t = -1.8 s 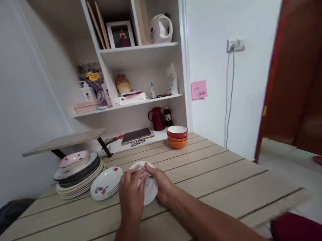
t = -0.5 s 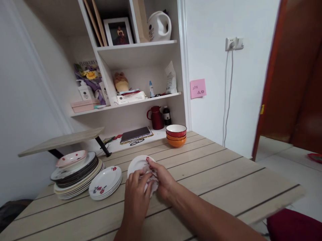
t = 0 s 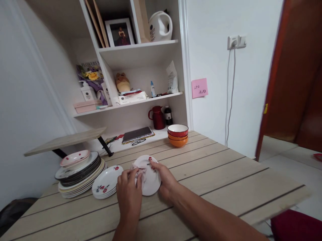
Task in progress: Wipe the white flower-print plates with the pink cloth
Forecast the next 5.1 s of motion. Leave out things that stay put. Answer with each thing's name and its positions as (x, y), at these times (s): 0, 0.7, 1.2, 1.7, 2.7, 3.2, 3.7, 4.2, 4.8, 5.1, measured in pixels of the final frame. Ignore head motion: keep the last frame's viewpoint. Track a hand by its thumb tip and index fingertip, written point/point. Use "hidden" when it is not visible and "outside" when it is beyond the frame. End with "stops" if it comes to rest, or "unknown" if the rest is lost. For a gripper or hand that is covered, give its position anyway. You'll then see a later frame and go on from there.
white flower-print plate: (147, 175) (142, 186) (144, 176) (148, 170) (144, 174) (147, 173) (141, 188) (143, 176) (147, 172) (143, 187)
pink cloth: (140, 174) (133, 176) (151, 176) (142, 174) (152, 175) (140, 174) (136, 177) (152, 179) (149, 176) (139, 177)
left hand: (139, 175)/(138, 169) (132, 174)/(131, 170) (150, 178)/(152, 172) (142, 176)/(142, 170) (151, 179)/(153, 173) (140, 175)/(140, 170) (133, 176)/(133, 172) (152, 180)/(155, 174) (149, 180)/(151, 173) (139, 177)/(140, 172)
right hand: (149, 162)/(149, 164) (144, 167)/(140, 171) (148, 161)/(145, 166) (154, 156)/(149, 159) (151, 159)/(145, 165) (151, 159)/(147, 162) (142, 169)/(139, 173) (148, 161)/(145, 167) (152, 158)/(148, 162) (144, 167)/(139, 172)

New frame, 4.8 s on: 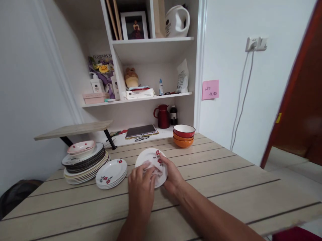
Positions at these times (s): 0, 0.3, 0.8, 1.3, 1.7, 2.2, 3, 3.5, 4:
white flower-print plate: (151, 168) (147, 182) (148, 171) (150, 171) (149, 169) stops
pink cloth: (153, 171) (142, 172) (157, 174) (143, 169) (153, 170) stops
left hand: (153, 175)/(155, 169) (143, 171)/(144, 167) (157, 177)/(161, 171) (142, 172)/(143, 166) (152, 174)/(152, 160) (151, 173)/(150, 160) (151, 175)/(157, 167) (151, 174)/(155, 162) (152, 177)/(159, 170)
right hand: (157, 154)/(153, 158) (149, 162)/(143, 166) (155, 156)/(151, 162) (156, 155)/(149, 158) stops

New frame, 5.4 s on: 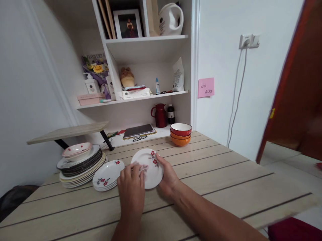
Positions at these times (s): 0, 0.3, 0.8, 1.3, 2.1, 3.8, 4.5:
white flower-print plate: (147, 169) (143, 172) (143, 176) (140, 190) (141, 174) hidden (142, 177)
pink cloth: (141, 169) (150, 173) (142, 166) (133, 169) (154, 178) (153, 174) (153, 175)
left hand: (141, 172)/(141, 167) (148, 173)/(150, 166) (141, 170)/(140, 164) (131, 167)/(129, 164) (156, 176)/(158, 171) (155, 177)/(158, 172) (151, 175)/(154, 168)
right hand: (155, 154)/(146, 158) (151, 156)/(144, 160) (149, 158)/(142, 161) (140, 169)/(138, 172) (153, 156)/(147, 164) unknown

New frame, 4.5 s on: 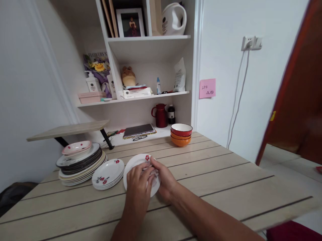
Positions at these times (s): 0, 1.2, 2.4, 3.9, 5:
white flower-print plate: (141, 176) (149, 166) (143, 179) (150, 162) (149, 168)
pink cloth: (152, 175) (147, 170) (138, 169) (156, 157) (153, 160)
left hand: (151, 174)/(154, 168) (147, 172)/(146, 164) (138, 170)/(137, 165) (156, 165)/(164, 157) (151, 163)/(153, 156)
right hand: (151, 157)/(145, 162) (157, 152)/(149, 155) (149, 158)/(141, 163) (160, 149)/(153, 149) (155, 151)/(147, 157)

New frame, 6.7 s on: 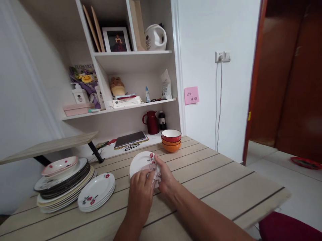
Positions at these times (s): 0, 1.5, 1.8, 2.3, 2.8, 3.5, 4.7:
white flower-print plate: (145, 171) (140, 180) (145, 172) (138, 190) (145, 169) (142, 175) (141, 183)
pink cloth: (153, 173) (145, 173) (140, 172) (135, 172) (139, 173) (145, 173) (135, 175)
left hand: (152, 181)/(155, 172) (143, 176)/(144, 167) (139, 176)/(139, 167) (131, 173)/(129, 168) unknown
right hand: (153, 156)/(145, 162) (147, 163)/(140, 168) (152, 159)/(143, 161) (142, 168)/(136, 172) (156, 155)/(146, 155) (150, 159)/(144, 161) (147, 165)/(139, 171)

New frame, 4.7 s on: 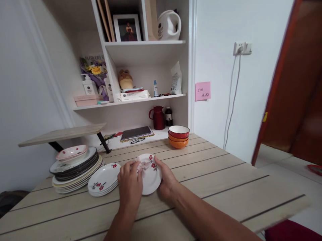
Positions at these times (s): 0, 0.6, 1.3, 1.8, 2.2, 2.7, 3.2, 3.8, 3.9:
white flower-print plate: (147, 174) (146, 172) (134, 175) (146, 178) (150, 183) (144, 179) (142, 177) (144, 176) (147, 176)
pink cloth: (141, 167) (152, 177) (140, 181) (149, 169) (145, 175) (143, 178) (145, 179) (148, 182) (143, 179)
left hand: (139, 170)/(141, 163) (137, 167)/(125, 156) (131, 171)/(137, 167) (139, 168)/(148, 162) (139, 169)/(151, 164) (133, 170)/(145, 164) (132, 169)/(146, 165) stops
right hand: (153, 158)/(146, 163) (153, 160)/(146, 163) (144, 155)/(147, 147) (153, 171)/(145, 165) (155, 177)/(142, 167) (155, 184)/(144, 185) (154, 186)/(143, 186) (153, 188)/(143, 187) (151, 187)/(138, 184)

